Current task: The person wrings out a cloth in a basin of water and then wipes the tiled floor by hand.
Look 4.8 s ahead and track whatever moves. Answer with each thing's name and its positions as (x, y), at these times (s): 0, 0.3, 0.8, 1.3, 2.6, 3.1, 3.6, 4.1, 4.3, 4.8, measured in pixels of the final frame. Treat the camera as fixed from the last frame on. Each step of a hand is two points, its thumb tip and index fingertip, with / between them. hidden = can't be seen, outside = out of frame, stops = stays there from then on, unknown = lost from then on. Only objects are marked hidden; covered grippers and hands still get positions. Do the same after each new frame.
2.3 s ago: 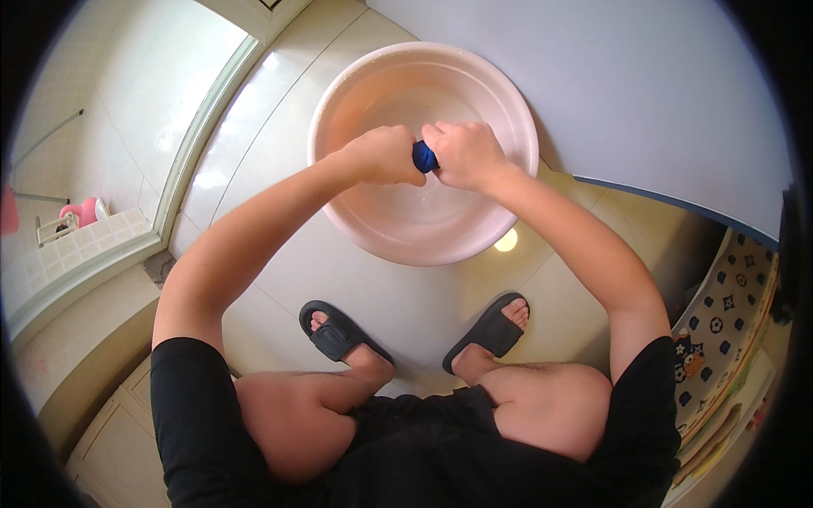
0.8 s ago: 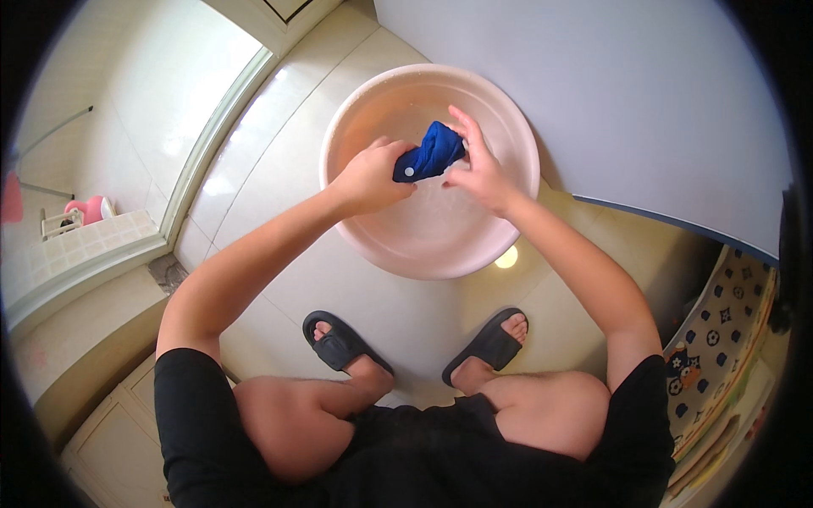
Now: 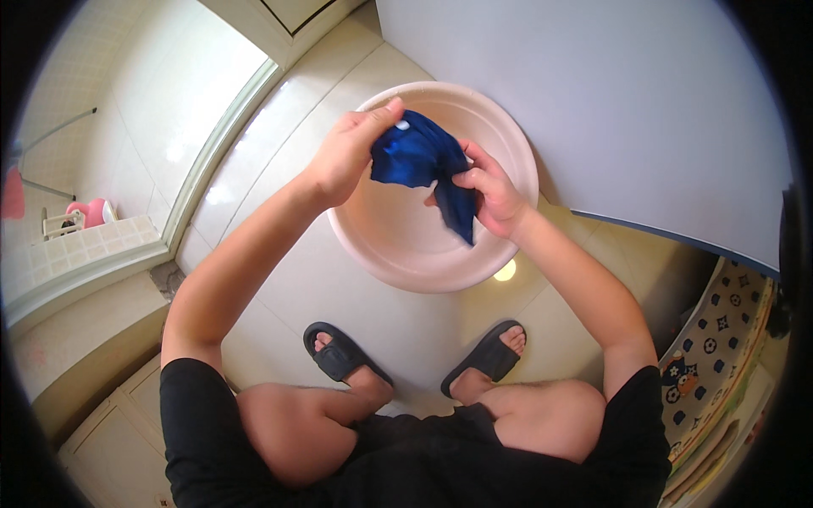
blue cloth: (427, 156) (411, 150) (390, 157) (283, 224) hidden hidden hidden (694, 490) hidden hidden
left hand: (396, 100)/(414, 132) (326, 76)/(388, 99) (327, 71)/(372, 88) (187, 250)/(208, 191) unknown
right hand: (455, 175)/(441, 149) (449, 146)/(435, 150) (407, 198)/(406, 159) (439, 243)/(416, 222) unknown

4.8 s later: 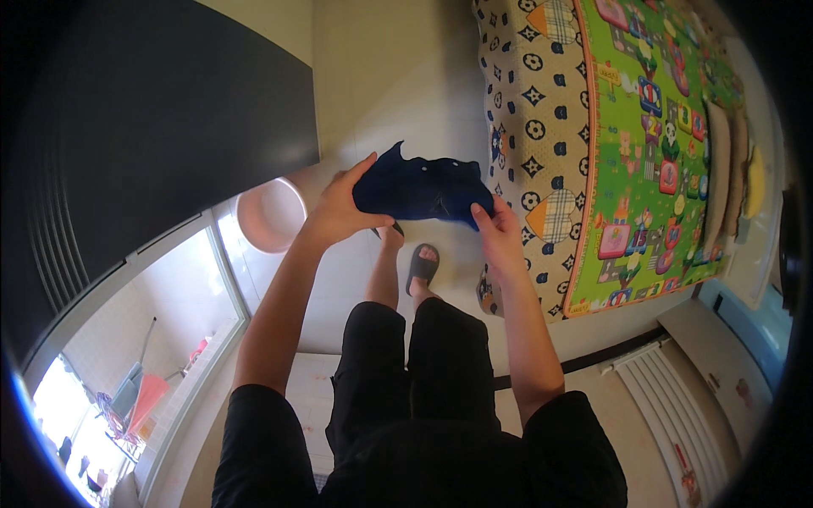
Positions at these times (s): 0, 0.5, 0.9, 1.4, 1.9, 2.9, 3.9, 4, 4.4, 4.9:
blue cloth: (423, 189) (405, 115) (406, 65) outside (398, 5) (397, 6) outside outside outside outside
left hand: (381, 207)/(378, 158) (339, 122)/(336, 101) (344, 80)/(341, 69) (343, 22)/(344, 13) (346, 12)/(351, 7) (371, 19)/(373, 15) outside outside (355, 12)/outside (356, 17)/(340, 1)
right hand: (475, 207)/(473, 196) (464, 138)/(490, 110) (487, 83)/(481, 64) (476, 9)/(472, 1) (456, 9)/(452, 6) (429, 14)/(429, 9) outside (427, 5)/outside outside outside

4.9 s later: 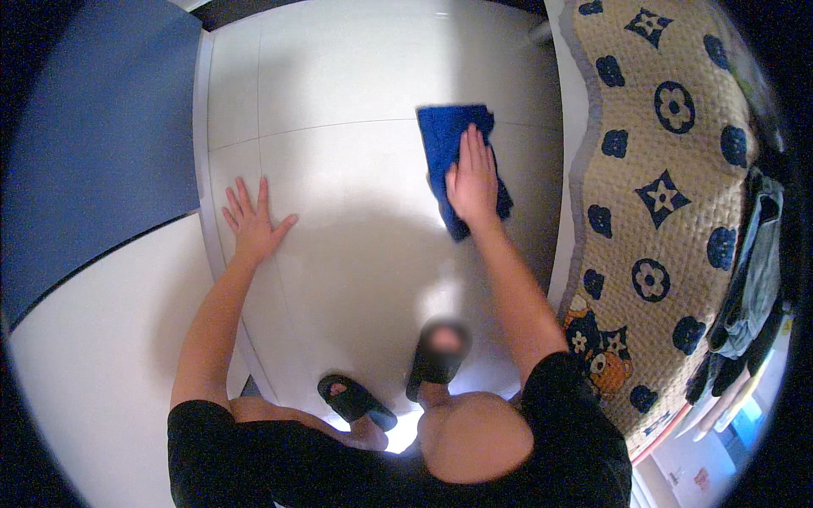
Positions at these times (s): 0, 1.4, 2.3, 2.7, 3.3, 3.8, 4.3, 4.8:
blue cloth: (462, 165) (455, 184) (477, 184) (459, 210) (461, 183) (462, 174) (454, 170) (463, 169)
right hand: (455, 167)/(468, 137) (447, 211)/(461, 179) (451, 168)/(467, 137) (437, 203)/(445, 171) (443, 167)/(452, 139) (448, 156)/(456, 131) (440, 157)/(446, 128) (448, 157)/(454, 129)

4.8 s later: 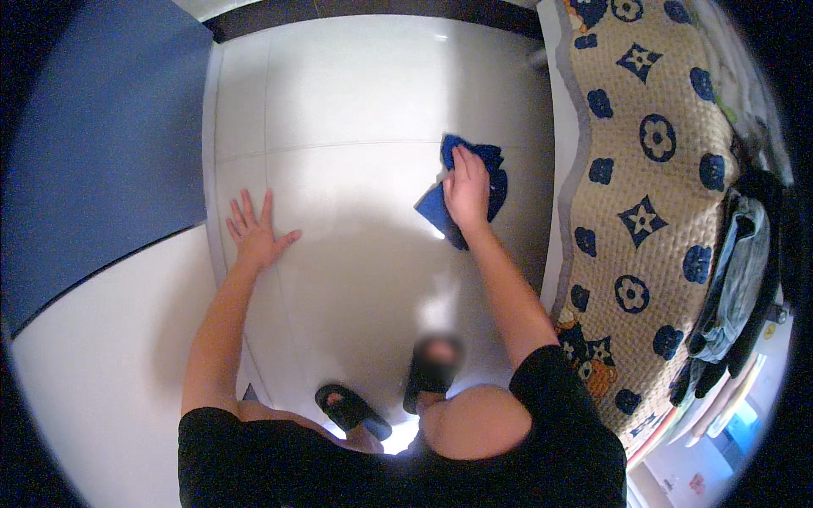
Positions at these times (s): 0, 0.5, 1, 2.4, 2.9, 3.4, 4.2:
blue cloth: (464, 189) (468, 185) (471, 174) (466, 103) (432, 140) (420, 141) (406, 85)
right hand: (450, 177)/(457, 150) (450, 181)/(458, 153) (449, 175)/(461, 147) (436, 93)/(458, 72) (407, 142)/(416, 110) (399, 146)/(407, 110) (367, 88)/(395, 55)

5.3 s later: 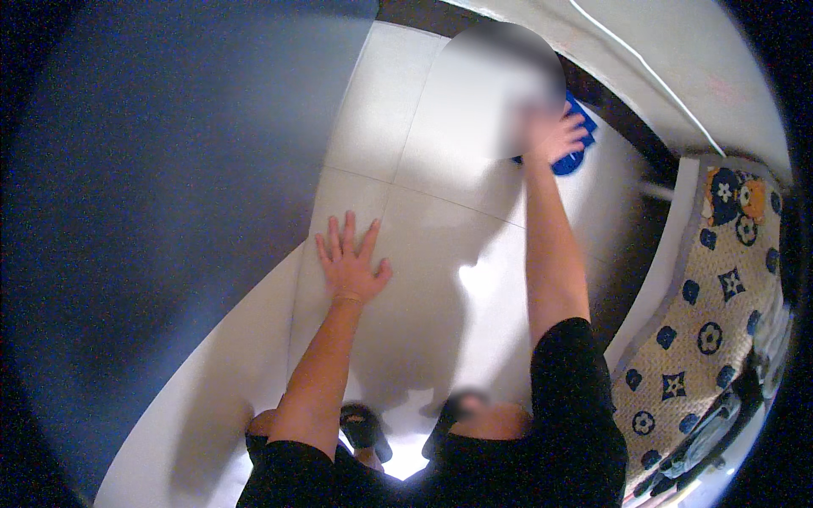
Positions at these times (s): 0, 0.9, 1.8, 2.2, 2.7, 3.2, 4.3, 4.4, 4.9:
blue cloth: (556, 132) (428, 86) (466, 92) (498, 107) (501, 149) (571, 218) (558, 262) (554, 262) (426, 267)
right hand: (532, 99)/(571, 105) (383, 91)/(397, 58) (422, 84)/(445, 56) (469, 100)/(489, 73) (456, 141)/(481, 113) (550, 197)/(575, 180) (537, 243)/(566, 231) (535, 243)/(563, 232) (391, 292)/(398, 261)

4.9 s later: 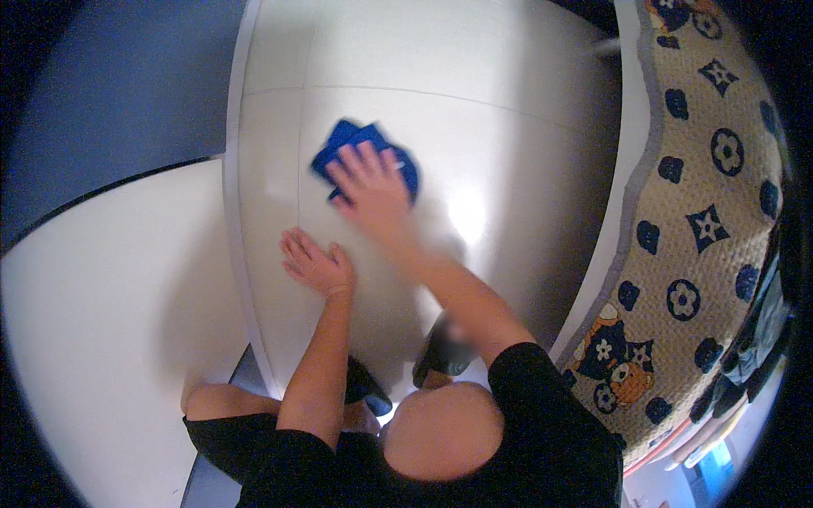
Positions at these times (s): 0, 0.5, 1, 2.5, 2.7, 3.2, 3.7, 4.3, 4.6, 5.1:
blue cloth: (366, 166) (503, 211) (525, 145) (539, 71) (424, 30) (383, 123) (372, 6) (303, 171) (488, 155) (504, 231)
right hand: (334, 202)/(333, 165) (472, 212)/(496, 186) (499, 136)/(524, 115) (512, 44)/(543, 36) (378, 34)/(398, 4) (357, 159)/(348, 124) (332, 7)/outside (291, 204)/(268, 179) (455, 163)/(475, 129) (472, 238)/(498, 206)

